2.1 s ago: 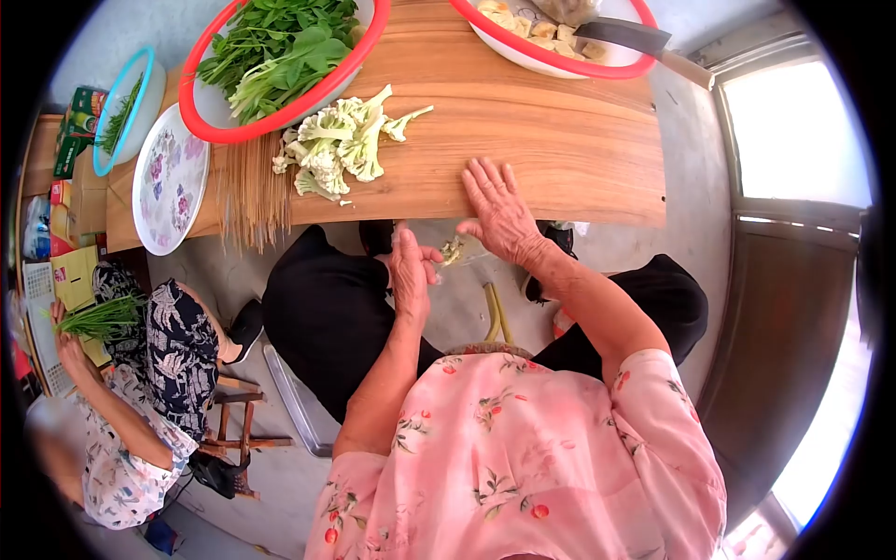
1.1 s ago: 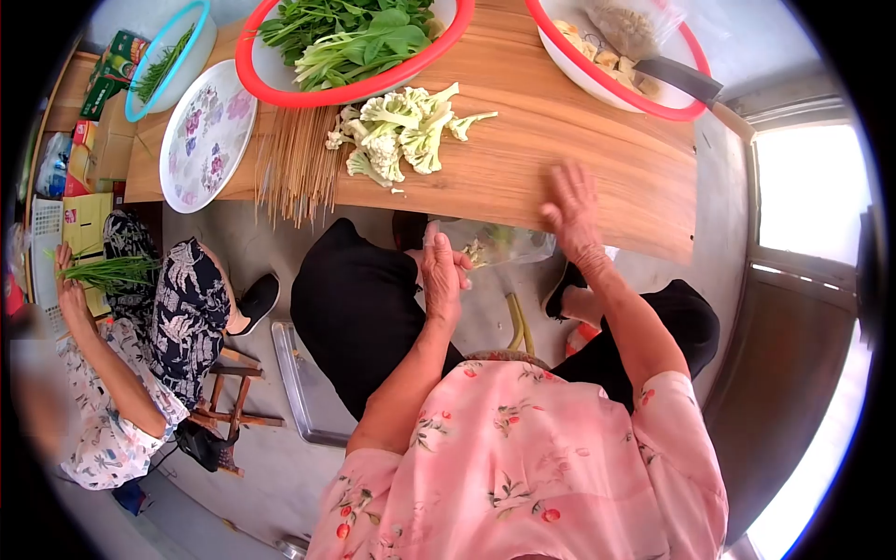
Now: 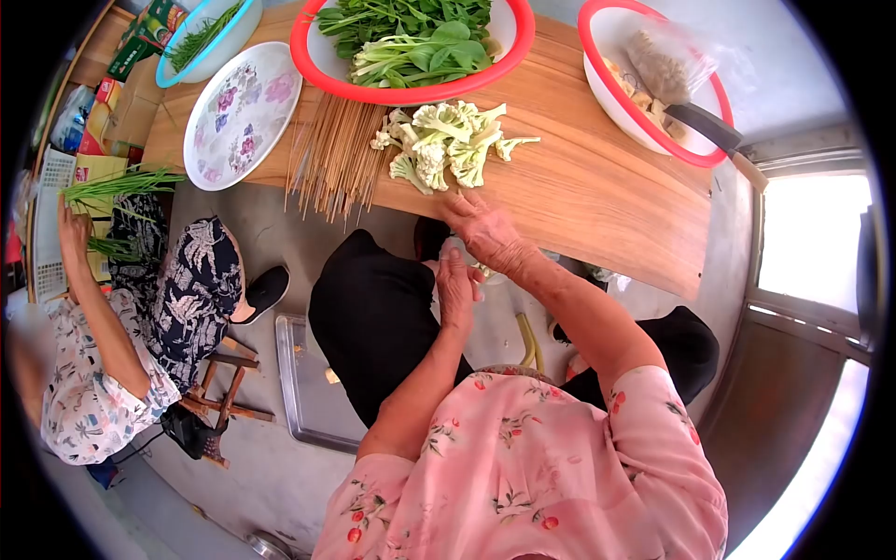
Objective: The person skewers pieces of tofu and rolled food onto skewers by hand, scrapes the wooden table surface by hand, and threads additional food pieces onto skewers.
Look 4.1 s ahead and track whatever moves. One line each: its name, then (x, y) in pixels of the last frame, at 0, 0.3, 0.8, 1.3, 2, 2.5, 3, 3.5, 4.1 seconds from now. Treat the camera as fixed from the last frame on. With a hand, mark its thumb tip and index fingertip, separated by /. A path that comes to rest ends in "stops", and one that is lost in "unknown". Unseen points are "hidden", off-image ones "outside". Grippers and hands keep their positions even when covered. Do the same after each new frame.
clear plastic scrap bag: (479, 266) (482, 264) (461, 258) (493, 263) (527, 292) (481, 272) (461, 258) (451, 249) (443, 247)
left hand: (453, 246)/(460, 241) (450, 246)/(455, 242) (448, 245)/(455, 238) (455, 248)/(458, 241) (473, 255)/(466, 270) (468, 279)/(454, 283) (449, 275)/(424, 282) (456, 272)/(430, 280) (445, 275)/(425, 279)
right hand: (464, 227)/(447, 210) (474, 231)/(459, 210) (478, 259)/(463, 235) (514, 227)/(511, 213) (571, 299)/(574, 300) (536, 275)/(543, 259) (524, 260)/(529, 242) (524, 267)/(530, 251) (486, 268)/(495, 256)

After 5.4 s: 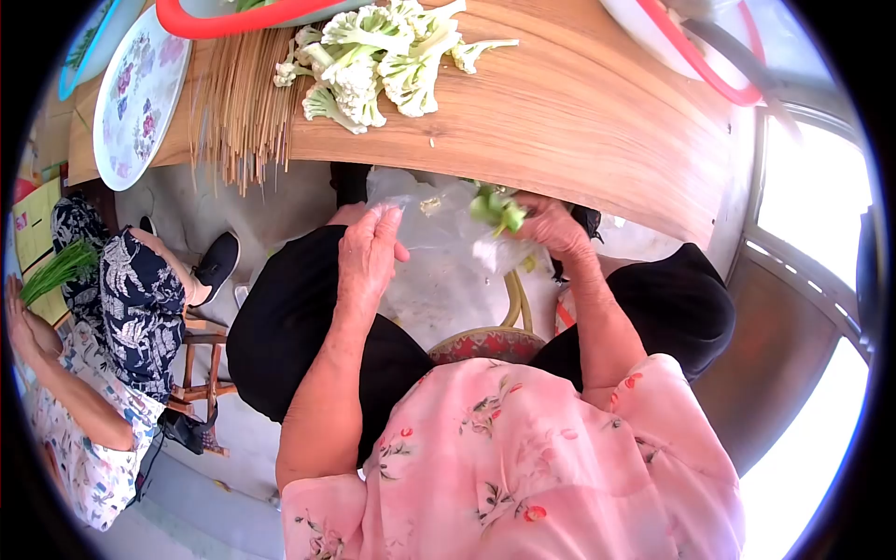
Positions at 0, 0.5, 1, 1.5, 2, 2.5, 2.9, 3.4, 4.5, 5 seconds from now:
clear plastic scrap bag: (437, 231) (415, 224) (397, 230) (257, 197) (287, 183) (307, 175) (323, 169) (342, 168) (309, 184) (328, 178)
green leafy vegetable scraps: (496, 210) (415, 202) (399, 214) (359, 183) (317, 151) (344, 148) (352, 144) (345, 151) (318, 167) hidden
left hand: (398, 211)/(399, 211) (414, 230)/(416, 239) (343, 208)/(359, 214) (163, 239)/(188, 205) (175, 226)/(208, 188) (216, 193)/(256, 161) (222, 185)/(265, 152) (293, 178)/(330, 175) (324, 200)/(358, 200) (333, 194)/(365, 191)
right hand: (507, 226)/(503, 205) (418, 215)/(415, 204) (421, 234)/(424, 221) (458, 169)/(461, 177) (429, 205)/(429, 210) (479, 310)/(486, 307) (484, 220)/(485, 214) (519, 204)/(517, 197) (511, 191)/(507, 181) (491, 184)/(490, 176)

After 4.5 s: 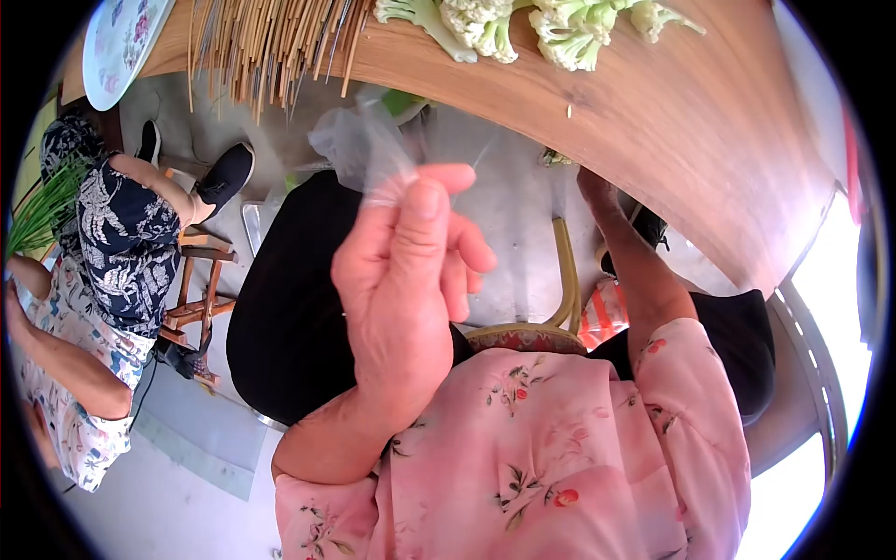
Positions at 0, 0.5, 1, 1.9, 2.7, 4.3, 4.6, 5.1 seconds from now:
clear plastic scrap bag: (385, 137) (419, 129) (463, 128) (528, 156) (512, 138) hidden (531, 147) (539, 160)
green leafy vegetable scraps: (400, 104) hidden hidden (536, 138) hidden hidden hidden (530, 128)
left hand: (417, 181)/(464, 179) (431, 169)/(473, 162) (466, 161)/(499, 160) (442, 128)/(467, 123) (434, 126)/(457, 130) unknown
right hand: (584, 160)/(582, 147) (564, 144)/(564, 136) (551, 156)/(555, 147) (539, 143)/(542, 132) (546, 176)/(546, 169) (564, 164)/(564, 160) (587, 168)/(587, 162) (572, 163)/(573, 151)

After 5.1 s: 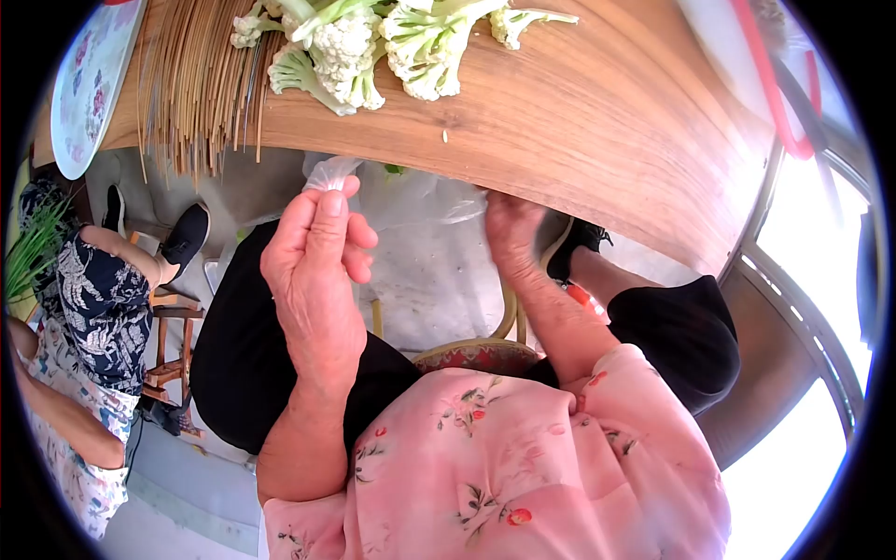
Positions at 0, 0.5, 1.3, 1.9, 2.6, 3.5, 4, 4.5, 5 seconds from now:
clear plastic scrap bag: (406, 196) (412, 176) (400, 180) (400, 175) (423, 203) (412, 175) (401, 173) (391, 166) (435, 214)
green leafy vegetable scraps: (393, 169) hidden hidden hidden (395, 178) hidden hidden hidden (422, 183)
left hand: (331, 188)/(356, 185) (344, 182)/(369, 183) (342, 183)/(367, 181) (351, 179)/(375, 182) (359, 181)/(381, 179) (365, 173)/(385, 174) (357, 177)/(379, 179) (358, 175)/(379, 176) (358, 176)/(377, 172)
right hand: (484, 183)/(483, 172) (494, 193)/(500, 180) (503, 187)/(507, 179) (499, 189)/(502, 182) (503, 187)/(504, 180) (485, 180)/(489, 178) (522, 183)/(526, 182) (499, 193)/(503, 191) (496, 195)/(502, 191)

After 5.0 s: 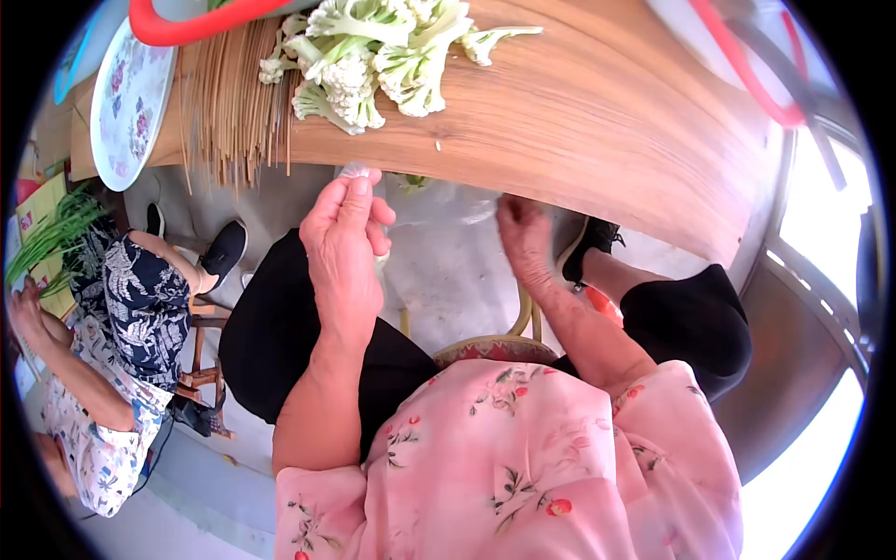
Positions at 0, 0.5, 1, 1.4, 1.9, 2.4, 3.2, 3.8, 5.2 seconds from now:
clear plastic scrap bag: (427, 207) (415, 238) (434, 268) (461, 368) (486, 509) outside (217, 290) (250, 250) (230, 253)
green leafy vegetable scraps: (414, 182) (404, 180) hidden hidden hidden (226, 469) (243, 240) hidden (265, 174)
left hand: (362, 178)/(380, 176) (349, 209)/(370, 206) (425, 277)/(429, 269) (526, 395)/(526, 364) outside unknown
right hand: (502, 200)/(508, 196) (494, 198)/(499, 198) (487, 259)/(482, 259) (519, 401)/(522, 397) (549, 488)/(551, 501) (590, 409)/(588, 395) (481, 372)/(478, 361) (470, 332)/(464, 319) (481, 312)/(487, 301)

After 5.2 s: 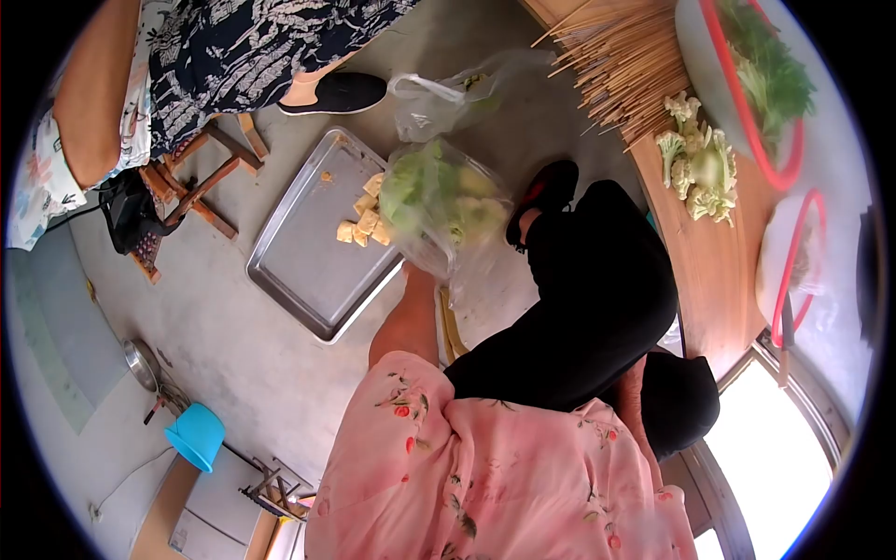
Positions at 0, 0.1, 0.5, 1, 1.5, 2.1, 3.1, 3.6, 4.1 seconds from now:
bunch of tofu skewers: (367, 220) (367, 220) (361, 218) (356, 226) (333, 240) (736, 307) stops
left hand: (422, 232)/(426, 237) (424, 229)/(429, 233) (422, 234)/(427, 233) (387, 268)/(389, 270) (358, 305)/(364, 305) (621, 460)/(616, 450) (694, 336)/(685, 341) (699, 327)/(693, 327) (689, 336)/(685, 337)
right hand: (618, 334)/(615, 330) (620, 333)/(617, 327) (612, 336)/(615, 325) (602, 329)/(600, 319) (616, 329)/(613, 327) (699, 393)/(696, 374) (693, 316)/(688, 312) (699, 345)/(697, 338) (696, 338)/(690, 336)

